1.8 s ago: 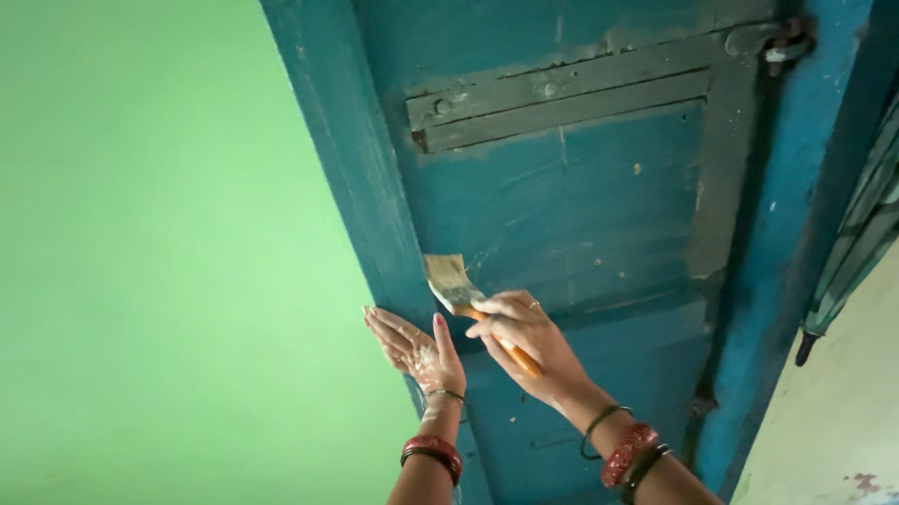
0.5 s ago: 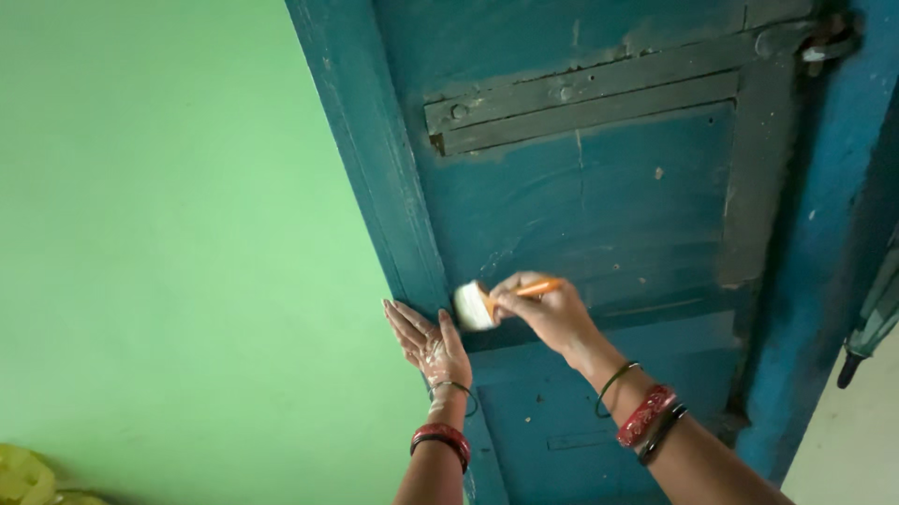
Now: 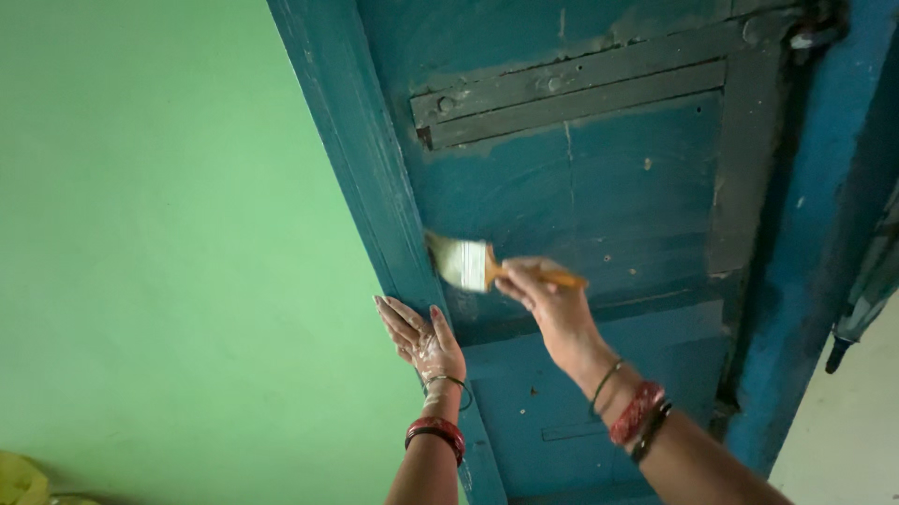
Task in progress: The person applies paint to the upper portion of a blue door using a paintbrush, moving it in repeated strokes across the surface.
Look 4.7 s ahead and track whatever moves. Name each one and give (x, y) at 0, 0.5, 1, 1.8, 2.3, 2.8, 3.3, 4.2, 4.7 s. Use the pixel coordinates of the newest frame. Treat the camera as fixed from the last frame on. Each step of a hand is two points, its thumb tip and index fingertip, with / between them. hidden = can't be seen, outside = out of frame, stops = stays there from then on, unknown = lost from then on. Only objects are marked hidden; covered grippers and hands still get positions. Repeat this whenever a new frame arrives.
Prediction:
paintbrush with orange handle: (494, 271) (510, 303) (484, 306) (545, 300) (552, 313) (499, 326) (676, 284) (665, 283) (657, 269)
left hand: (433, 309)/(386, 298) (434, 309)/(386, 297) (434, 310)/(387, 297) (434, 310)/(389, 297) (445, 310)/(392, 295) (451, 321)/(395, 294) (454, 334)/(394, 295) (449, 335)/(394, 308) (458, 330)/(405, 302)
right hand: (512, 270)/(504, 269) (509, 305)/(504, 307) (478, 300)/(481, 307) (529, 299)/(540, 311) (551, 311)/(551, 310) (500, 321)/(500, 318) (670, 280)/(661, 283) (662, 271)/(676, 285) (654, 273)/(660, 281)

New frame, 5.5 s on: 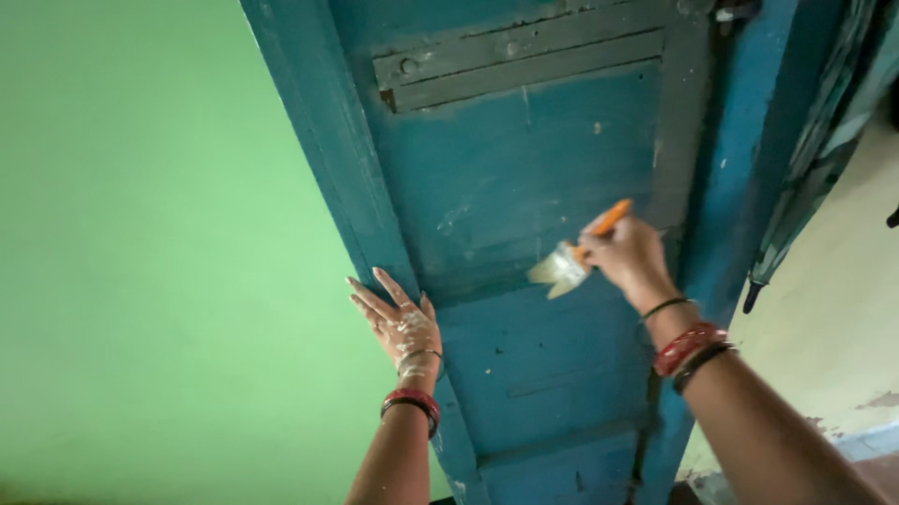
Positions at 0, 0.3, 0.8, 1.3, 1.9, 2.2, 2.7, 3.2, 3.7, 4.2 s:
paintbrush with orange handle: (580, 254) (649, 231) (647, 236) (649, 234) (648, 233) (581, 211) (448, 272) (675, 213) (565, 231) (530, 247)
left hand: (422, 292)/(373, 269) (424, 293)/(376, 267) (417, 319)/(349, 297) (417, 312)/(403, 313) (404, 301)/(405, 298) (403, 306)/(404, 302) (401, 310)/(401, 304) stops
right hand: (582, 233)/(587, 238) (648, 216)/(660, 214) (648, 220)/(663, 215) (647, 216)/(663, 217) (643, 219)/(662, 217) (578, 219)/(584, 226) (439, 264)/(450, 269) (670, 201)/(694, 200) (569, 232)/(572, 244) (532, 241)/(534, 241)

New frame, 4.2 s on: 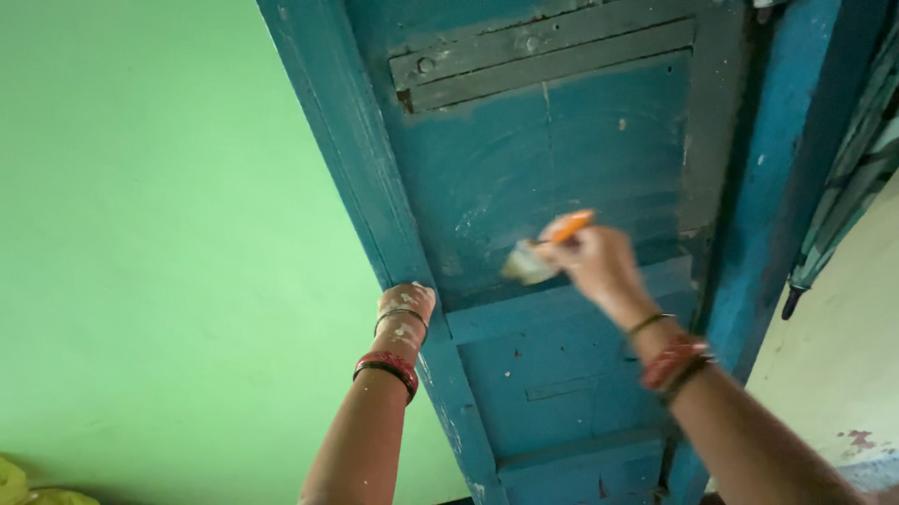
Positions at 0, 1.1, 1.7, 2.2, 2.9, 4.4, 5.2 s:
paintbrush with orange handle: (545, 248) (466, 329) (717, 249) (542, 247) (532, 254) (578, 250) (458, 312)
left hand: (413, 313)/(417, 304) (418, 310)/(421, 303) (417, 315)/(420, 304) (419, 313)/(420, 304) (420, 309)/(422, 307) (427, 281)/(426, 317) (434, 289)/(427, 327)
right hand: (547, 243)/(550, 243) (467, 345)/(475, 345) (712, 247)/(719, 255) (536, 269)/(541, 262) (538, 265)/(535, 259) (581, 266)/(581, 257) (463, 337)/(458, 336)

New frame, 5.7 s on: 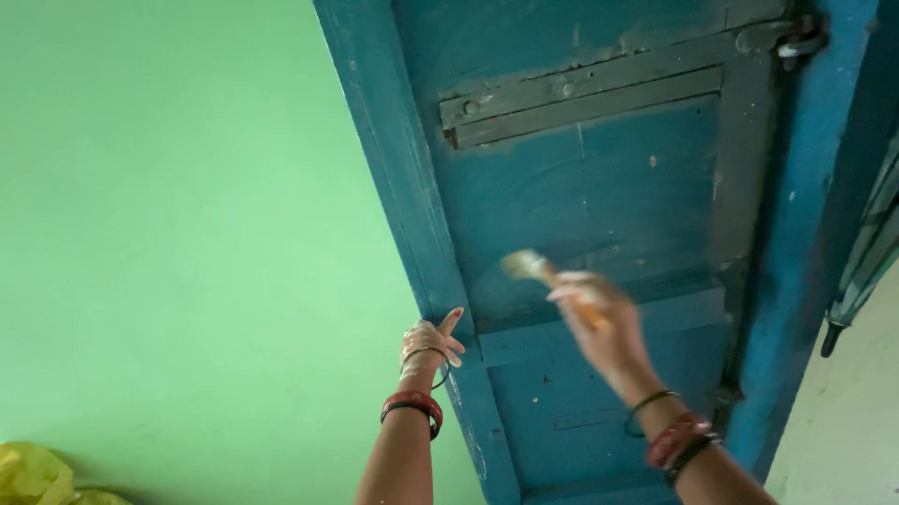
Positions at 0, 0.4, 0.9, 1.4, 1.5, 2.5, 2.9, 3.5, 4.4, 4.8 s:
paintbrush with orange handle: (555, 281) (757, 279) (513, 336) (659, 305) (706, 295) (820, 124) (785, 255) (665, 295) (763, 212) (551, 210)
left hand: (467, 313)/(457, 350) (466, 312)/(457, 354) (463, 312)/(457, 352) (465, 322)/(450, 357) stops
right hand: (558, 294)/(555, 291) (751, 281)/(744, 282) (509, 349)/(503, 346) (663, 297)/(661, 303) (715, 283)/(717, 280) (831, 118)/(828, 117) (789, 253)/(796, 247) (654, 291)/(658, 287) (742, 209)/(753, 204) (549, 236)/(543, 233)

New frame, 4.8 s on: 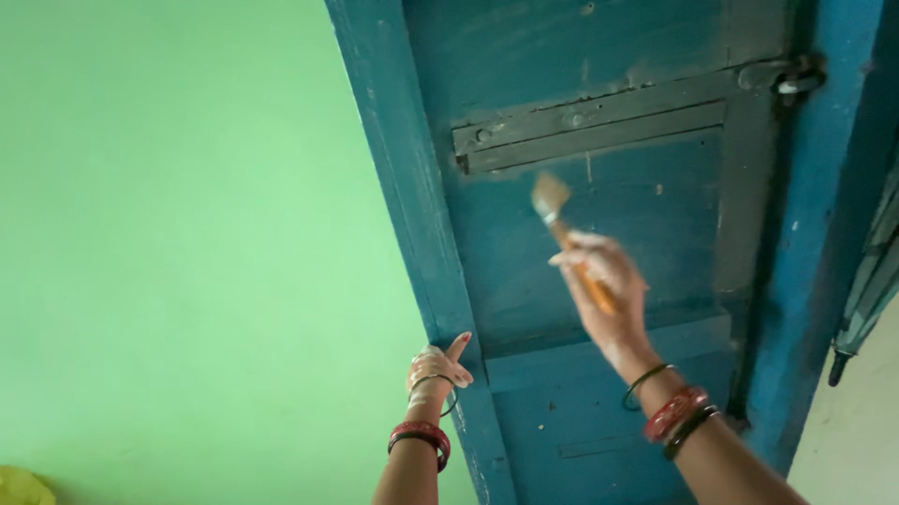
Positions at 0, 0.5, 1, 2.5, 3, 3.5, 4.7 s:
paintbrush with orange handle: (565, 238) (515, 351) (528, 289) (519, 368) (744, 274) (684, 294) (768, 322)
right hand: (562, 264)/(557, 260) (526, 371)/(522, 375) (534, 300)/(528, 303) (525, 381)/(527, 390) (741, 284)/(750, 284) (676, 304)/(674, 304) (750, 329)/(754, 333)

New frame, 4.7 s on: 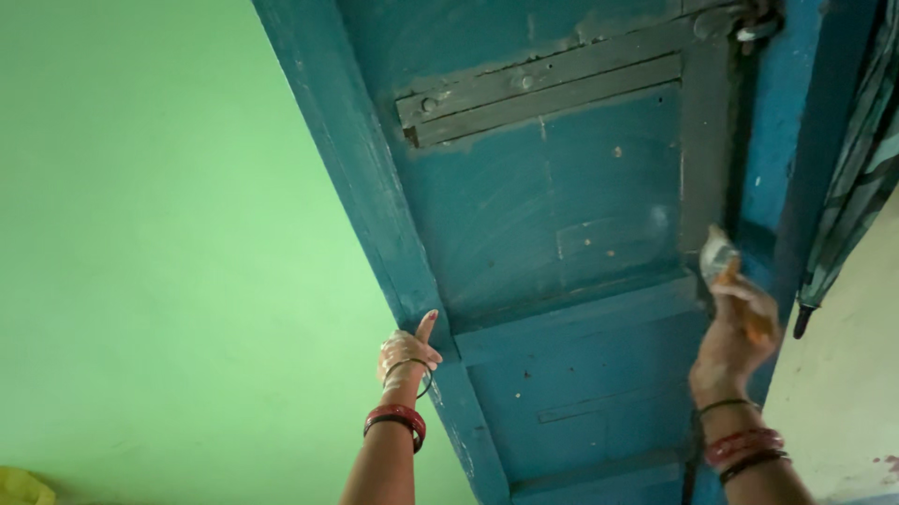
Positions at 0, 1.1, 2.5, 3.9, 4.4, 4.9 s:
paintbrush with orange handle: (730, 281) (718, 278) (476, 315) (465, 403) (409, 299) (436, 377)
blue wooden door: (556, 238) (561, 238) (563, 235) (574, 231) (565, 242) (568, 238)
left hand: (443, 321)/(431, 360) (445, 329)/(425, 361) (446, 322)/(422, 354) (428, 360)/(429, 368) (391, 354)/(417, 366) (381, 353)/(415, 366)
right hand: (714, 288)/(717, 292) (720, 277)/(716, 282) (465, 311)/(466, 315) (471, 402)/(472, 396) (416, 291)/(411, 292) (440, 387)/(439, 386)

